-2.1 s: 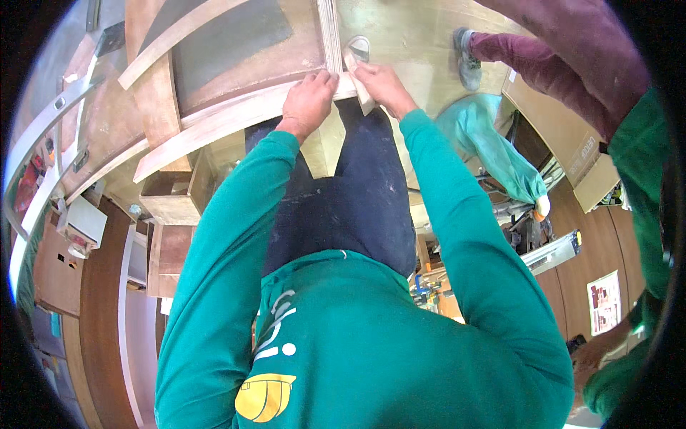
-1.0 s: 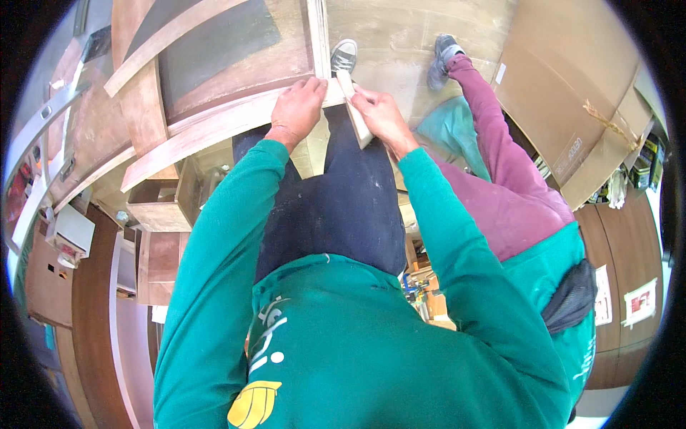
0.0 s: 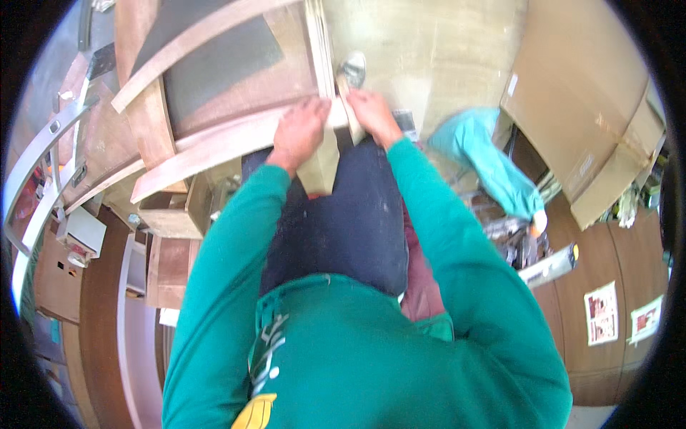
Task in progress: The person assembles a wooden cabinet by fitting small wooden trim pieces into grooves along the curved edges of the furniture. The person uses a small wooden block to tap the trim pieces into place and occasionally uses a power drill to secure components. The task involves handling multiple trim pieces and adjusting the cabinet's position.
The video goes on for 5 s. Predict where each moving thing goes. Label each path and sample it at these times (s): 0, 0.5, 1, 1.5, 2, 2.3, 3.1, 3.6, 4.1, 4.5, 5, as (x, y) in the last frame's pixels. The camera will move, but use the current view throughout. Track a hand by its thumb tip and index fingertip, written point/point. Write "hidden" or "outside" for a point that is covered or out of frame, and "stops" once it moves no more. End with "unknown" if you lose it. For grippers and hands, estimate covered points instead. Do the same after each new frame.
long plywood plank: (227, 142) (229, 140) (231, 139) (229, 139) (232, 144) (231, 136) (74, 344) (129, 406) (178, 396) (187, 385) (174, 378)
small wooden sanding block: (350, 109) (355, 128) (345, 100) (344, 106) (346, 115) (347, 93) (425, 235) (357, 245) (364, 229) (240, 243) (225, 206)
right hand: (348, 94)/(346, 95) (356, 109)/(355, 103) (348, 87)/(348, 88) (354, 94)/(353, 89) (354, 101)/(354, 101) (345, 77)/(344, 86) (431, 152)/(406, 141) (355, 136)/(356, 128) (379, 174)/(390, 170) (250, 174)/(269, 163) (249, 156)/(267, 144)

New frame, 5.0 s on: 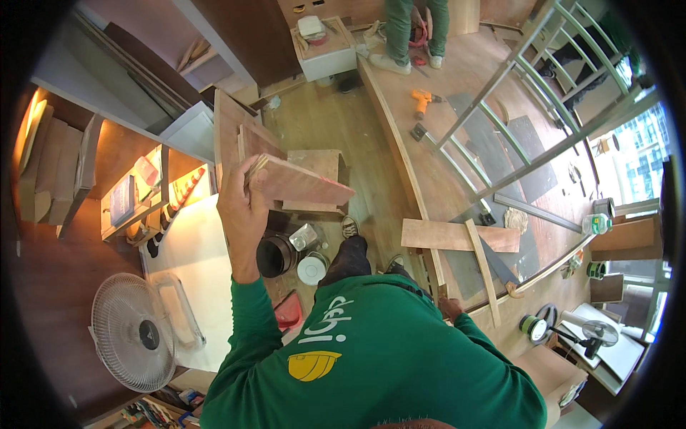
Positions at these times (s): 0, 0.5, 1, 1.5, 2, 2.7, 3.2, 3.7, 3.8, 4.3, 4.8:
long plywood plank: (302, 184) (274, 154) (278, 122) (287, 94) (282, 65) outside outside outside outside outside outside
small wooden sanding block: (443, 297) (444, 231) (433, 177) (421, 132) (369, 81) (340, 47) (332, 38) stops
left hand: (262, 173)/(258, 161) (260, 145)/(260, 135) (262, 111)/(259, 103) (270, 72)/(267, 82) (264, 51)/(265, 64) outside outside outside outside outside outside
right hand: (437, 298)/(438, 304) (439, 225)/(440, 229) (423, 227)/(426, 235) (416, 126)/(424, 134) (363, 73)/(371, 76) (335, 48)/(343, 47) outside outside outside outside outside

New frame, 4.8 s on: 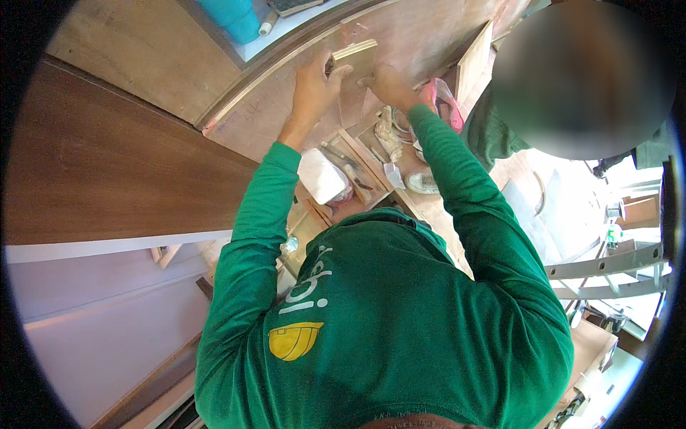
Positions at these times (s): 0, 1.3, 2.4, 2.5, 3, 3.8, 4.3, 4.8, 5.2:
long plywood plank: (355, 84) (352, 77) (336, 69) (340, 68) (342, 78) hidden hidden hidden hidden
wooden hand plane: (313, 203) (313, 203) (313, 203) (313, 203) (313, 203) (313, 203) (313, 203) (321, 214) (336, 229)
left hand: (352, 68)/(334, 63) (351, 62)/(336, 63) (327, 51)/(313, 61) (328, 53)/(315, 63) (327, 56)/(313, 59) (313, 241)/(307, 240) (337, 216)/(321, 215) (342, 220)/(339, 220) (348, 254)/(348, 248)
right hand: (359, 84)/(369, 76) (351, 88)/(355, 72) (338, 80)/(339, 71) (343, 72)/(346, 57) (340, 55)/(341, 26) (409, 233)/(415, 212) (354, 239)/(355, 232) (383, 249)/(388, 241) (338, 232)/(344, 226)

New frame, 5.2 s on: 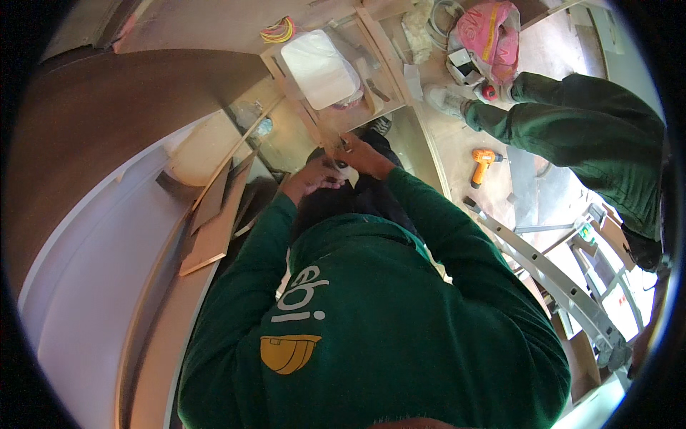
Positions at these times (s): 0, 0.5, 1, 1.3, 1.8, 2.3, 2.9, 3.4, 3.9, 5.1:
long plywood plank: hidden hidden hidden hidden hidden hidden outside outside outside (449, 16)
wooden hand plane: (330, 145) (351, 130) (347, 113) (376, 101) (407, 113) (399, 109) (403, 116) (432, 148) (470, 167) (618, 91)
left hand: (340, 174)/(340, 163) (367, 159)/(357, 138) (366, 143)/(356, 120) (376, 142)/(360, 100) (387, 145)/(381, 98) (384, 134)/(369, 93) (381, 135)/(371, 95) (409, 10)/outside outside (522, 71)/(544, 29)
right hand: (333, 151)/(339, 138) (354, 132)/(351, 123) (358, 109)/(354, 110) (379, 107)/(370, 104) (413, 113)/(394, 96) (396, 109)/(399, 112) (419, 155)/(421, 157) (421, 124)/(406, 116) (460, 149)/(442, 137) (574, 81)/(584, 83)

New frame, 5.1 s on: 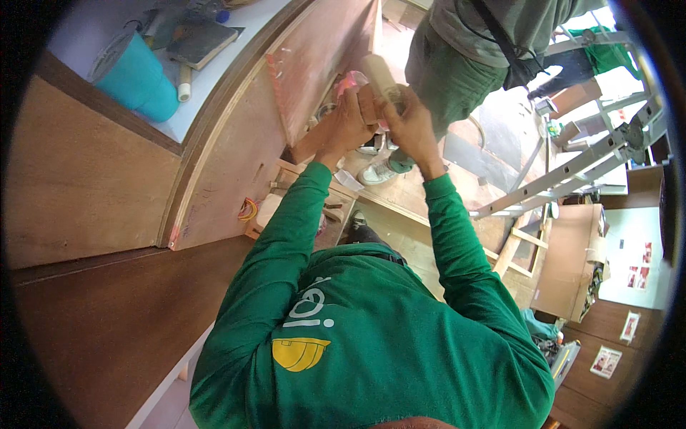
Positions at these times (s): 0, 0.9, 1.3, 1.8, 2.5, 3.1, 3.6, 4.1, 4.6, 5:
long plywood plank: (319, 134) (319, 142) (333, 111) (338, 106) (340, 114) (339, 151) (335, 146) (337, 144) (318, 142) (315, 139)
wooden hand plane: (385, 88) (383, 119) (358, 85) (362, 65) (406, 209) (410, 136) (401, 102) (399, 71) (378, 118) (373, 97)
left hand: (375, 120)/(359, 87) (375, 129)/(364, 90) (363, 109)/(356, 76) (370, 116)/(356, 76) (366, 131)/(340, 78) (408, 159)/(404, 127) (403, 152)/(399, 118) (394, 149)/(386, 111) (380, 134)/(371, 99) (379, 120)/(376, 91)
right hand: (383, 103)/(394, 90) (378, 130)/(389, 115) (355, 98)/(372, 86) (360, 77)/(373, 73) (399, 215)/(403, 182) (410, 148)/(424, 133) (393, 115)/(410, 110) (389, 81)/(405, 77) (373, 129)/(386, 115) (372, 113)/(388, 102)

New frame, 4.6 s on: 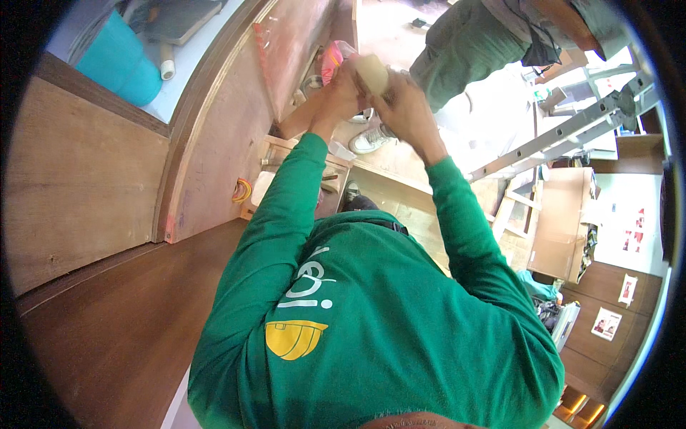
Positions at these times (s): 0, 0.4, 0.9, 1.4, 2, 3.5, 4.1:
long plywood plank: (311, 110) (307, 107) (308, 99) (322, 66) (323, 66) (272, 80) (291, 83)
wooden hand plane: (375, 80) (368, 60) (352, 29) (358, 2) (334, 27) (364, 145) (377, 133)
left hand: (376, 97)/(364, 62) (373, 83)/(368, 54) (374, 83)/(364, 52) (344, 84)/(318, 45) (361, 84)/(341, 55) (257, 81)/(239, 93) (270, 81)/(257, 88)
right hand: (371, 91)/(383, 77) (369, 76)/(384, 64) (351, 37)/(369, 34) (355, 9)/(357, 23) (332, 38)/(349, 33) (365, 141)/(365, 147) (375, 128)/(371, 130)

